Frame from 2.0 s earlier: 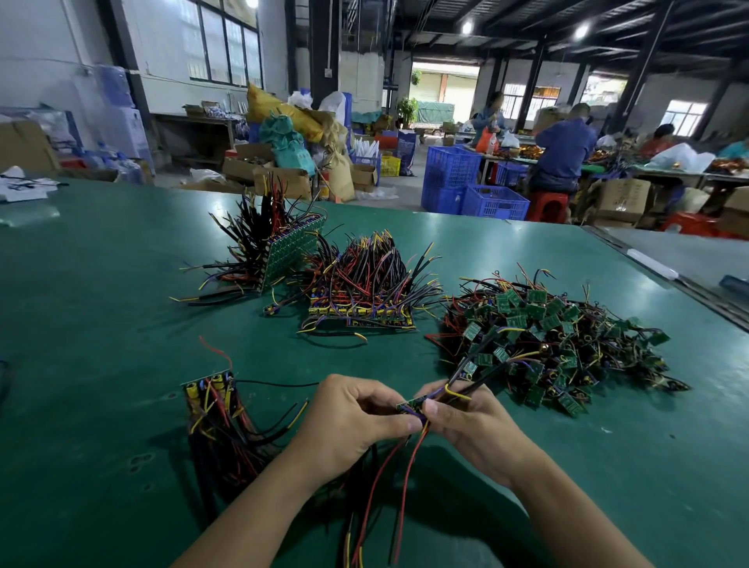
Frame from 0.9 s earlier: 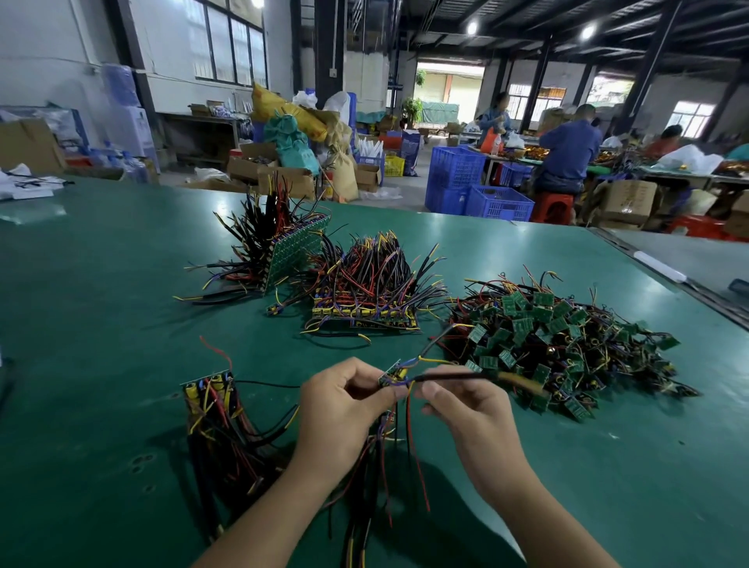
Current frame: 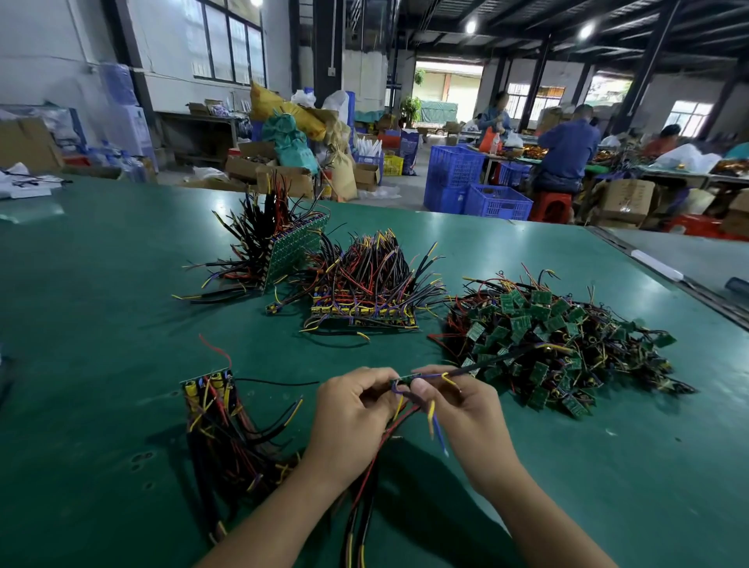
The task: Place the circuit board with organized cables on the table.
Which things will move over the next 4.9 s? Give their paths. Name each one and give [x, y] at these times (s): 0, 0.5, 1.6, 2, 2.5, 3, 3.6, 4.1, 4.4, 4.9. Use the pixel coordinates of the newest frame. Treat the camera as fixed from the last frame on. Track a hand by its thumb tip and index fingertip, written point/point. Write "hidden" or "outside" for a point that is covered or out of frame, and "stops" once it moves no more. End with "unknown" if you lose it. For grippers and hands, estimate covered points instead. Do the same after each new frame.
bundle of small circuit boards with cables: [404, 389] [416, 389] [385, 422] [395, 422] [423, 408] [444, 406] [422, 381] [430, 375] [432, 372] [558, 258]
left hand: [400, 392]/[409, 395] [407, 381]/[408, 380] [362, 394]/[363, 377] [372, 409]/[367, 376] [403, 386]/[389, 372] [449, 462]/[441, 444] [412, 397]/[380, 394] [416, 373]/[396, 362] [405, 354]/[402, 352] [465, 430]/[425, 384]
right hand: [412, 380]/[407, 379] [439, 377]/[429, 374] [393, 430]/[397, 378] [378, 417]/[403, 374] [405, 393]/[416, 365] [426, 372]/[442, 347] [444, 369]/[421, 368] [445, 372]/[432, 365] [441, 373]/[444, 358] [564, 267]/[576, 265]

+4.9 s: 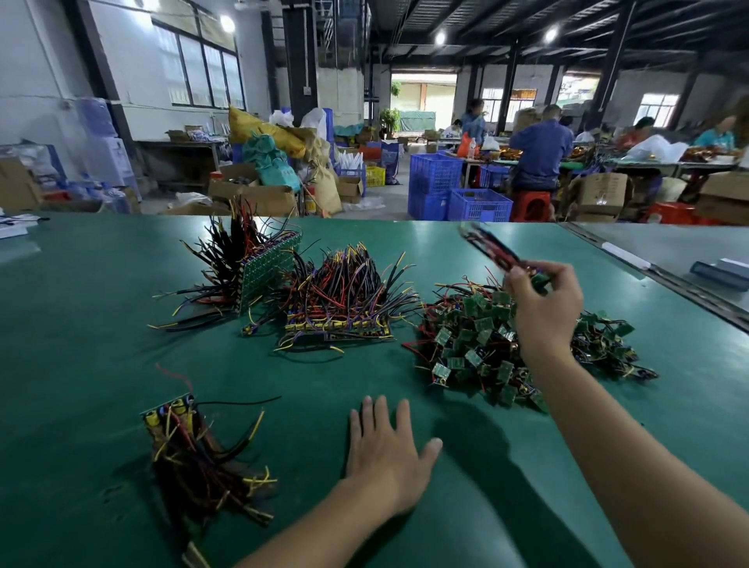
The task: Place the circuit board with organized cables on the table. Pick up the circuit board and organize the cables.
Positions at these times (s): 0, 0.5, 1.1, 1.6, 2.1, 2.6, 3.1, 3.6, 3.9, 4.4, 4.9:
bundle of small circuit boards with cables: [509, 260] [540, 300] hidden hidden hidden hidden hidden hidden hidden hidden hidden
circuit board panel with cables: [190, 447] [190, 447] [190, 447] [190, 447] [190, 447] [190, 447] [174, 482] [183, 482] [193, 477] [330, 433] [397, 406]
left hand: [435, 434]/[397, 392] [434, 428]/[395, 390] [434, 428]/[395, 391] [421, 445]/[400, 396] [379, 397]/[368, 370] [174, 366]/[159, 381] [201, 395]/[189, 389] [214, 405]/[189, 405] [218, 415]/[215, 422] [333, 380]/[342, 388] [363, 381]/[377, 401]
right hand: [516, 268]/[526, 265] [543, 289]/[548, 301] [527, 295]/[537, 278] [402, 375]/[417, 406] [423, 392]/[405, 403] [424, 399]/[414, 430] [424, 392]/[405, 407] [426, 398]/[410, 427] [422, 388]/[401, 398] [420, 372]/[419, 434] [406, 421]/[385, 400]

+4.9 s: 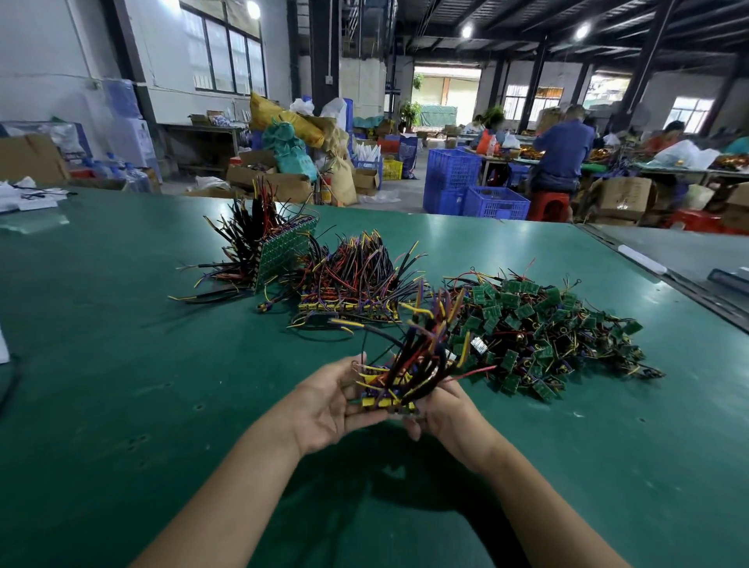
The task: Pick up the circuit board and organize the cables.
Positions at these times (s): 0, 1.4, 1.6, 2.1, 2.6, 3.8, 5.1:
circuit board panel with cables: [404, 372] [411, 363] [411, 363] [409, 364] [390, 358] [330, 332] [387, 363]
narrow circuit board strip with cables: hidden hidden hidden hidden [420, 370] [385, 402] [352, 350]
left hand: [372, 357]/[384, 377] [386, 366]/[375, 408] [382, 366]/[376, 409] [374, 367]/[373, 409] [367, 357]/[369, 404] [311, 341]/[313, 382] [363, 355]/[348, 395]
right hand: [410, 397]/[392, 377] [407, 376]/[397, 372] [409, 378]/[392, 373] [403, 383]/[383, 379] [408, 382]/[397, 386] [400, 402]/[403, 360] [408, 367]/[409, 358]

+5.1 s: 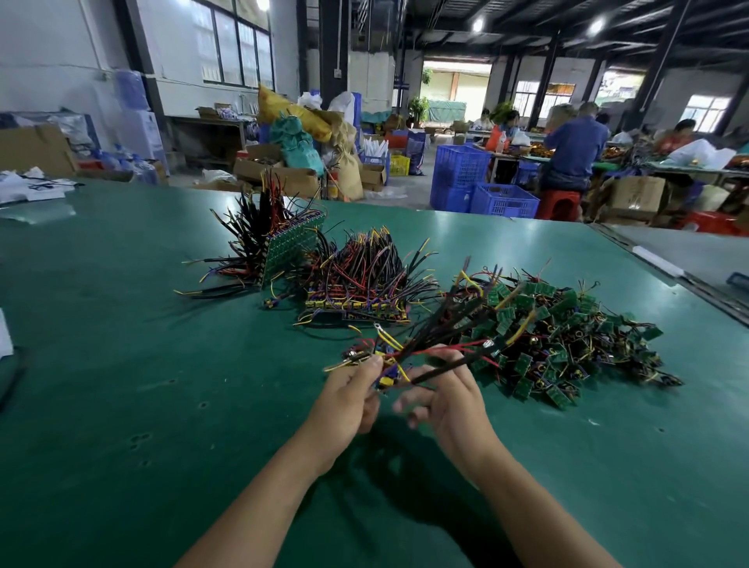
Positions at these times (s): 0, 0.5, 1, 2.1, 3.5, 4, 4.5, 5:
circuit board panel with cables: [398, 365] [421, 402] [417, 400] [411, 408] [401, 397] [394, 400] [428, 388] [386, 458]
narrow circuit board strip with cables: [363, 351] [355, 348] [348, 346] stops
left hand: [373, 357]/[358, 398] [409, 390]/[377, 423] [406, 384]/[377, 417] [404, 388]/[372, 428] [412, 374]/[401, 414] [406, 368]/[429, 392] [357, 350]/[358, 383] [359, 353]/[359, 385]

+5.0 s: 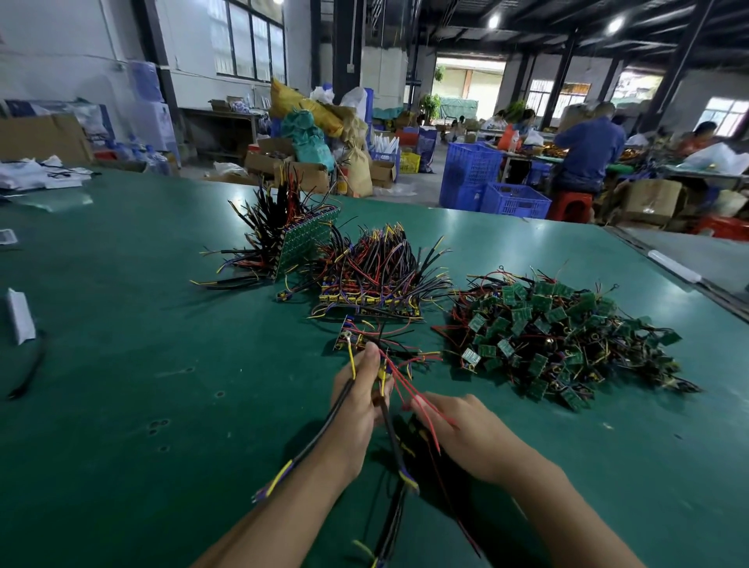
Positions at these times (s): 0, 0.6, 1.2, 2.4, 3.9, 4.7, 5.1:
pair of small circuit boards with cables: [372, 369] [398, 368] [426, 388] [425, 382] [415, 375] [446, 383] [482, 379]
left hand: [377, 348]/[376, 380] [400, 351]/[419, 375] [448, 399]/[438, 361] [437, 381]/[450, 414] [405, 363]/[399, 411] [443, 386]/[411, 424] [358, 344]/[360, 367]
right hand: [412, 402]/[429, 431] [403, 383]/[404, 360] [427, 382]/[438, 401] [427, 372]/[421, 386] [433, 379]/[416, 358] [444, 360]/[434, 352] [476, 348]/[465, 331]

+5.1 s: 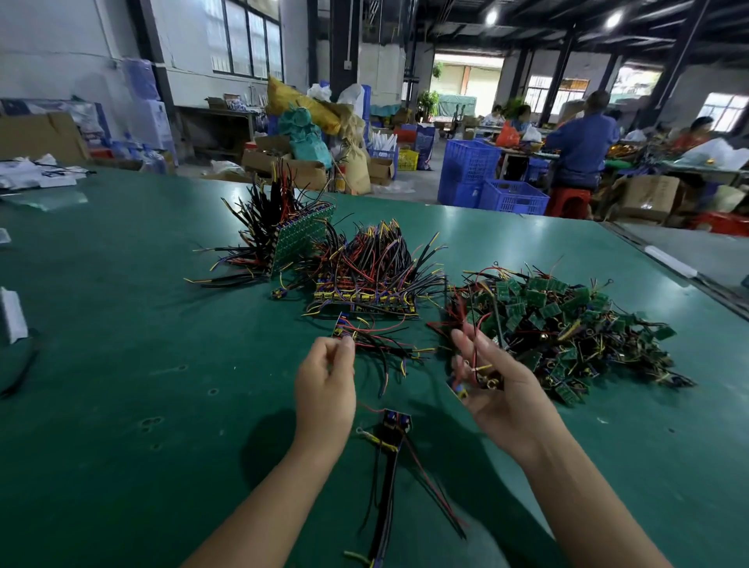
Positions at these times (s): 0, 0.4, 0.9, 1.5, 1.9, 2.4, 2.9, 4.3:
circuit board panel with cables: [392, 436] [396, 435] [388, 415] [364, 364] [387, 371] [401, 372] [399, 373] [412, 376]
pair of small circuit boards with cables: [474, 375] [466, 382] [459, 408] [432, 398] [499, 431] stops
left hand: [350, 340]/[352, 364] [405, 432]/[426, 415] [398, 413]/[417, 407] [361, 360]/[373, 351] [386, 364]/[380, 365] [413, 373]/[415, 386] [398, 369]/[405, 382] [399, 366]/[400, 391]
right hand: [468, 344]/[458, 327] [453, 395]/[444, 380] [437, 419]/[452, 383] [424, 385]/[426, 365] [390, 397]/[398, 358] [417, 370]/[412, 379] [408, 372]/[413, 399] [429, 357]/[424, 401]

